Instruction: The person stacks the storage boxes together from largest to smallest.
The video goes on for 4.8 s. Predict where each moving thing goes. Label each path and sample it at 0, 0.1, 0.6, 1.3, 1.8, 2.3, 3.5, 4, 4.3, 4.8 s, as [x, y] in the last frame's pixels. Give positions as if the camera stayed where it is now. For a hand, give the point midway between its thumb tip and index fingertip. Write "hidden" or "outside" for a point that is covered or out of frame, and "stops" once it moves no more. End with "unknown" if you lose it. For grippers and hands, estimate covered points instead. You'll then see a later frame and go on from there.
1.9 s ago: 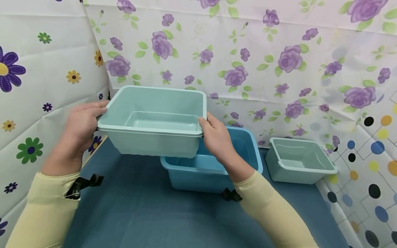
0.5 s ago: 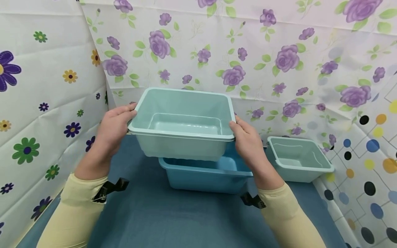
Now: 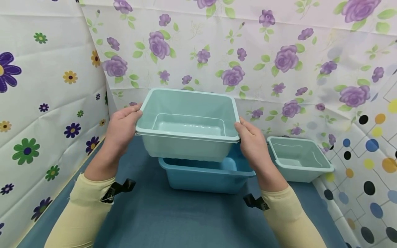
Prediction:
nested pair of medium mint green boxes: [189, 125] [189, 125] [193, 126] [197, 125] [200, 126] [203, 127] [205, 135] [206, 136] [206, 136] [205, 139]
left hand: [141, 106] [141, 106] [146, 107] [150, 106] [153, 107] [157, 109] [162, 118] [163, 120] [163, 121] [163, 124]
right hand: [233, 119] [233, 120] [237, 120] [242, 120] [244, 120] [247, 120] [246, 128] unknown

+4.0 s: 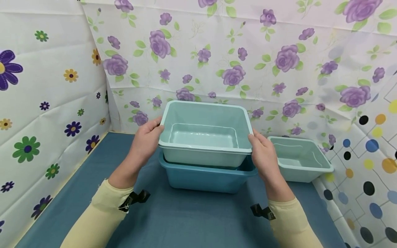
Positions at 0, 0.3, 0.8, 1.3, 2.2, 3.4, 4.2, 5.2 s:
nested pair of medium mint green boxes: [206, 135] [206, 136] [206, 138] [206, 140] [207, 142] stops
left hand: [163, 119] [163, 120] [164, 123] [164, 126] [166, 128] [168, 132] [166, 140] [168, 136]

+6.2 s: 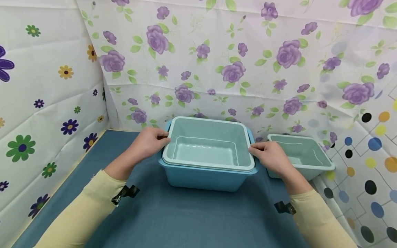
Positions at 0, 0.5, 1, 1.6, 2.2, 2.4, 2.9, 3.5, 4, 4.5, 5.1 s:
left hand: [164, 141] [167, 142] [169, 139] [169, 140] [169, 144] [172, 141] [205, 138] [246, 152] [271, 161] [281, 163] [283, 161]
right hand: [245, 147] [245, 148] [244, 148] [244, 148] [245, 146] [247, 146] [254, 144] [270, 143] [289, 143] [303, 145] [317, 146]

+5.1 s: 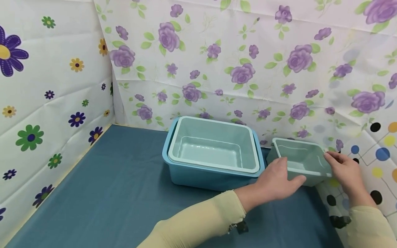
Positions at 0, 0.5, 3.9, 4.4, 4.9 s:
left hand: [290, 165] [286, 166] [281, 166] [281, 163] [276, 159]

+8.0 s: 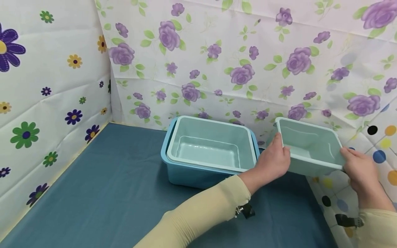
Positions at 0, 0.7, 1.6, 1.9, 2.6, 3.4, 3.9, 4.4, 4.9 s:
small mint green box: [308, 147] [305, 140] [304, 131] [301, 128] [285, 125] [268, 124] [258, 123] [248, 121] [241, 122]
left hand: [278, 137] [273, 130] [268, 119] [265, 115] [249, 108] [231, 105] [220, 105] [211, 103] [204, 104]
right hand: [339, 146] [336, 140] [336, 131] [332, 127] [313, 122] [298, 121] [287, 118] [278, 116] [271, 115]

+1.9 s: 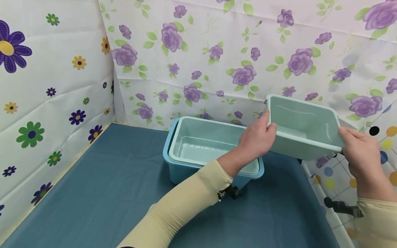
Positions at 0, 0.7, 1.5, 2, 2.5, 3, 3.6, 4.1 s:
small mint green box: [303, 128] [287, 126] [269, 124] [259, 123] [250, 121] [243, 122] [234, 122] [229, 126]
left hand: [267, 115] [250, 108] [232, 106] [222, 105] [213, 103] [206, 104] [197, 105] [192, 108]
right hand: [334, 128] [315, 123] [299, 122] [289, 119] [279, 116] [272, 116] [264, 115] [260, 117]

